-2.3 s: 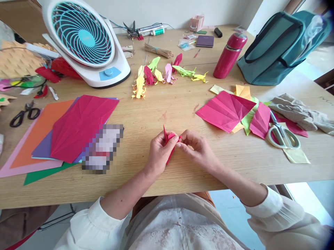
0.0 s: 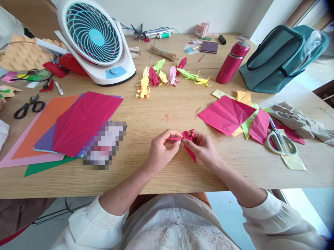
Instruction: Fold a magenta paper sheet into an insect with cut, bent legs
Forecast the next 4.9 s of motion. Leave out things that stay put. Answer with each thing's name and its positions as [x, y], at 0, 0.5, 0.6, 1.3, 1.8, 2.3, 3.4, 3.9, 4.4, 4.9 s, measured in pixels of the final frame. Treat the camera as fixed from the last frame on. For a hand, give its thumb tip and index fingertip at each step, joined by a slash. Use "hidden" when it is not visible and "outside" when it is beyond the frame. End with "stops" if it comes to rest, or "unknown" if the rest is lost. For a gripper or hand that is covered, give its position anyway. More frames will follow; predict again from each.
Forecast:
magenta folded paper insect: [188, 142] [191, 149] [191, 148] [190, 146] [189, 146] [189, 145] [188, 144] [188, 145] [188, 143] [192, 142]
left hand: [178, 142]/[182, 139] [183, 151]/[187, 154] [184, 153]/[186, 155] [181, 147]/[183, 150] [180, 149]/[184, 151] [181, 147]/[183, 150] [181, 143]/[180, 140] [180, 142]/[180, 136] [181, 140]/[180, 135] [179, 143]/[185, 143]
right hand: [180, 139]/[188, 144] [182, 149]/[189, 152] [182, 151]/[189, 153] [184, 147]/[191, 151] [183, 147]/[191, 150] [185, 148]/[191, 151] [184, 146]/[192, 149] [184, 147]/[192, 149] [181, 146]/[190, 149] [182, 148]/[193, 150]

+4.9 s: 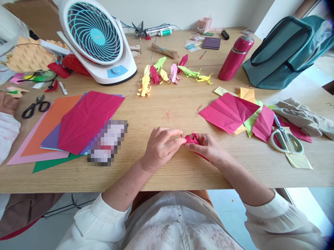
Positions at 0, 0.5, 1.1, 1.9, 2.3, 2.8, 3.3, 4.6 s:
magenta folded paper insect: [192, 140] [191, 141] [191, 140] [190, 143] [191, 139] [198, 146] [198, 148] [191, 146]
left hand: [179, 141]/[185, 141] [179, 142]/[185, 142] [178, 139]/[184, 142] [178, 141]/[180, 144] [180, 140]/[183, 141] [180, 141]/[185, 142] [185, 146]/[187, 147] [184, 141]/[179, 135]
right hand: [183, 146]/[194, 148] [183, 146]/[195, 148] [182, 145]/[194, 147] [184, 143]/[192, 148] [183, 143]/[189, 144] [185, 137]/[190, 143] [184, 140]/[190, 147] [180, 142]/[184, 143]

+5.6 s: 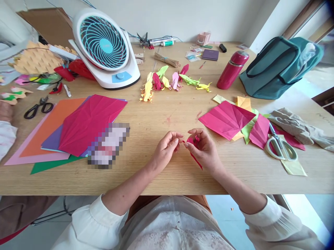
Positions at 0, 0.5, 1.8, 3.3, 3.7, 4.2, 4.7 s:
magenta folded paper insect: [193, 147] [193, 148] [184, 139] [182, 144] [181, 145] [181, 143] [182, 142]
left hand: [180, 138]/[182, 138] [193, 148]/[186, 147] [185, 142]/[181, 142] [186, 144]/[178, 148] [185, 143]/[181, 146] [185, 143]/[179, 145] [187, 142]/[178, 146]
right hand: [184, 143]/[189, 134] [186, 141]/[192, 133] [186, 141]/[188, 142] [183, 144]/[187, 146] [183, 144]/[187, 145] [184, 142]/[185, 144] [185, 141]/[183, 142]

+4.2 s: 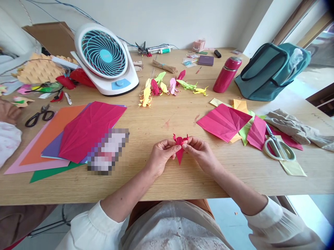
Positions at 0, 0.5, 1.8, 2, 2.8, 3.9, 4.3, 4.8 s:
magenta folded paper insect: [180, 147] [181, 146] [180, 146] [180, 147] [176, 145] [179, 139] stops
left hand: [184, 146]/[178, 149] [185, 146]/[177, 150] [184, 145]/[178, 145] [184, 145]/[180, 141] [178, 143]/[178, 143] [182, 144]/[175, 149] [181, 144]/[178, 148] [183, 146]/[179, 150]
right hand: [182, 145]/[184, 147] [183, 145]/[182, 146] [182, 146]/[184, 147] [181, 146]/[184, 147] [183, 147]/[176, 155] [182, 144]/[184, 148] [180, 146]/[183, 148] [178, 148]/[182, 150]

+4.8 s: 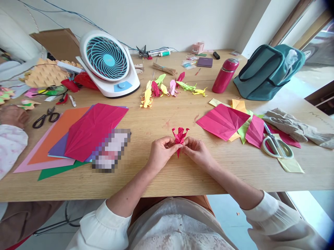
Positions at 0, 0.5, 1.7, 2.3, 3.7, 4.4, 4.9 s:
magenta folded paper insect: [180, 139] [181, 141] [177, 137] [172, 135] [166, 125] [162, 127] [162, 128]
white-handled scissors: [275, 144] [275, 144] [275, 144] [275, 144] [277, 135] [185, 169] [184, 169]
left hand: [183, 144]/[179, 148] [183, 146]/[174, 153] [183, 142]/[177, 146] [180, 140]/[176, 143] [174, 129]/[172, 131] [170, 127]/[169, 133] [170, 129]/[169, 134]
right hand: [178, 146]/[182, 148] [184, 141]/[186, 143] [177, 148]/[182, 153] [178, 152]/[181, 155] [266, 148]/[266, 141] [184, 174]/[184, 178] [182, 174]/[184, 178]

